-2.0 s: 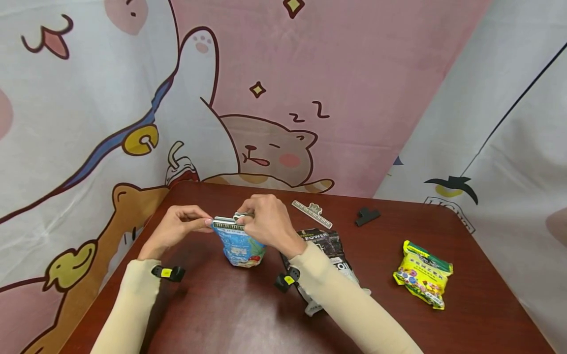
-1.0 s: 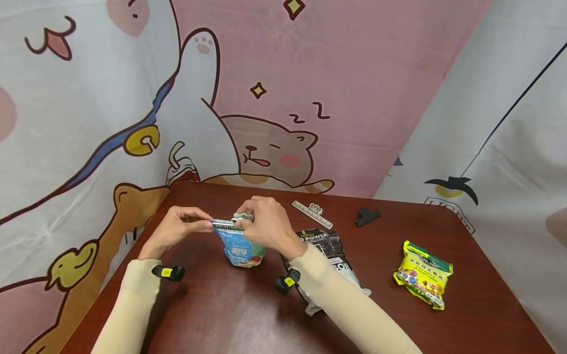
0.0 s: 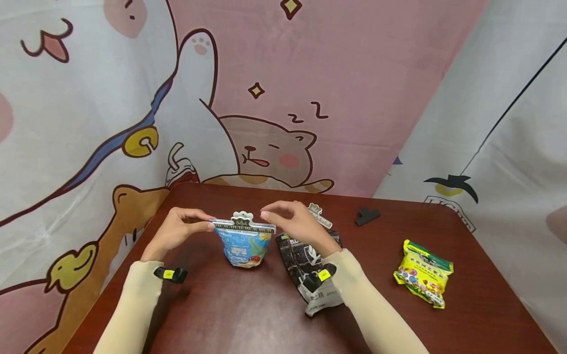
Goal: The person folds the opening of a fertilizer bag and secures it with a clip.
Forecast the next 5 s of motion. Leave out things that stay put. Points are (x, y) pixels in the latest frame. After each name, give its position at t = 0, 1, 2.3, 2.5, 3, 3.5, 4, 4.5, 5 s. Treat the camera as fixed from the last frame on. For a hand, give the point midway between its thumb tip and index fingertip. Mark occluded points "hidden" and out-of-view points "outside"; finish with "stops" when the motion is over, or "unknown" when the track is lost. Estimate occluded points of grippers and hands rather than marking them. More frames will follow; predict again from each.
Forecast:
blue fertilizer bag: (245, 246) (248, 246) (243, 255) (240, 256) (235, 256) (236, 255) (236, 256) (241, 254) (241, 254)
left hand: (219, 224) (221, 223) (219, 219) (218, 220) (219, 225) (220, 229) (222, 232) (219, 222) (228, 211)
right hand: (267, 215) (270, 234) (266, 228) (264, 228) (262, 233) (264, 236) (266, 239) (264, 228) (284, 223)

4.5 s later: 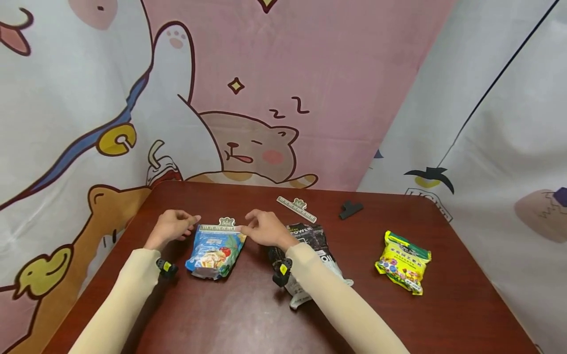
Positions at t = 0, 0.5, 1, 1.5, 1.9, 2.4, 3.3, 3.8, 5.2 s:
black and white fertilizer bag: (317, 256) (317, 256) (317, 256) (317, 256) (317, 256) (312, 262) (320, 259) (321, 254) (335, 223)
left hand: (202, 220) (210, 209) (241, 212) (263, 228) (269, 236) (270, 243) (276, 242) (275, 231) (278, 212)
right hand: (247, 224) (267, 219) (297, 214) (326, 217) (329, 222) (328, 230) (328, 225) (331, 221) (346, 219)

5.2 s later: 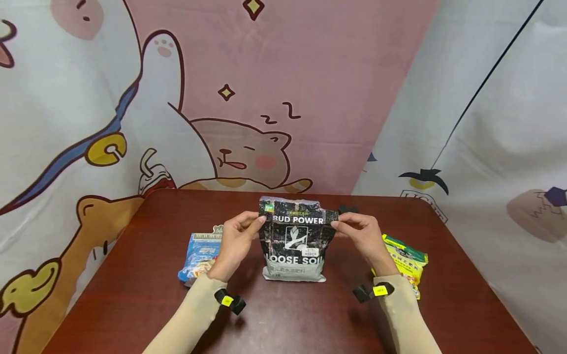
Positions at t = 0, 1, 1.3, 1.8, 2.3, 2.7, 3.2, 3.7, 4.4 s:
black and white fertilizer bag: (295, 240) (294, 240) (294, 240) (295, 242) (295, 243) (295, 247) (295, 250) stops
left hand: (271, 218) (270, 221) (269, 213) (275, 222) (275, 223) (275, 226) (274, 230) (279, 229) (302, 232)
right hand: (340, 223) (334, 228) (331, 220) (326, 226) (325, 226) (324, 229) (324, 233) (320, 233) (304, 233)

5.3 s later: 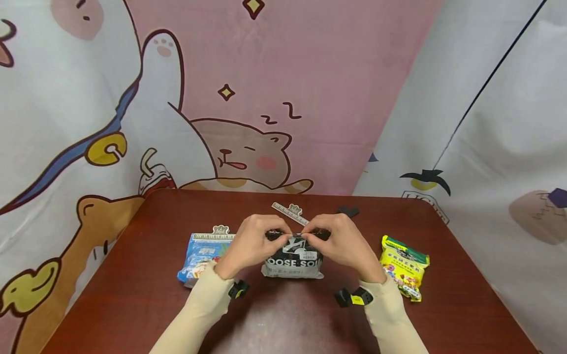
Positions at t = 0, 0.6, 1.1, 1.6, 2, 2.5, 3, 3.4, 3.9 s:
left hand: (297, 236) (293, 237) (292, 235) (289, 237) (289, 236) (286, 238) (282, 238) stops
right hand: (309, 237) (311, 238) (312, 237) (315, 238) (315, 237) (318, 239) (321, 239) stops

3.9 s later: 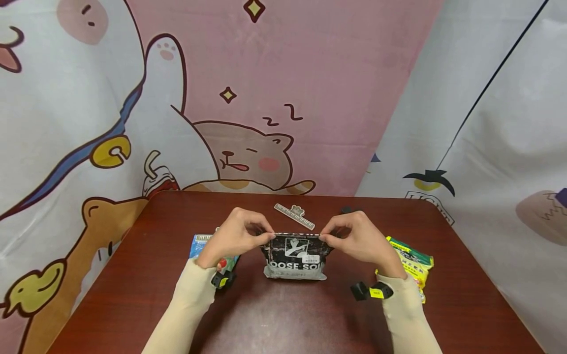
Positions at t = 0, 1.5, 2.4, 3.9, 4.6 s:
left hand: (280, 238) (274, 235) stops
right hand: (327, 240) (334, 238) (337, 237) (340, 234) (326, 217)

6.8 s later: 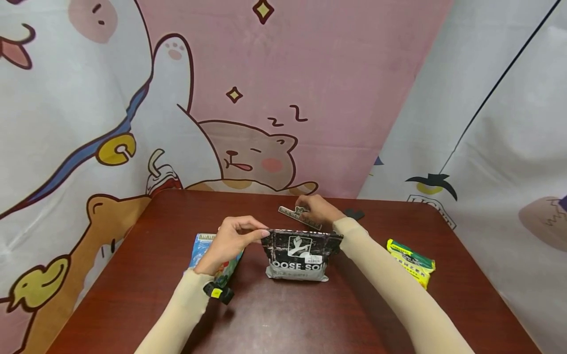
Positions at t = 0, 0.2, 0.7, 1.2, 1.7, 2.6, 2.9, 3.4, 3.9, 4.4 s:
white piano-key clip: (299, 216) (299, 217) (301, 218) (304, 219) (312, 218) (322, 209) (322, 209) (319, 212) (318, 213) (310, 219)
right hand: (304, 212) (303, 212) (306, 213) (308, 215) (317, 211) (332, 202) (334, 202) (331, 206) (330, 209) (321, 216)

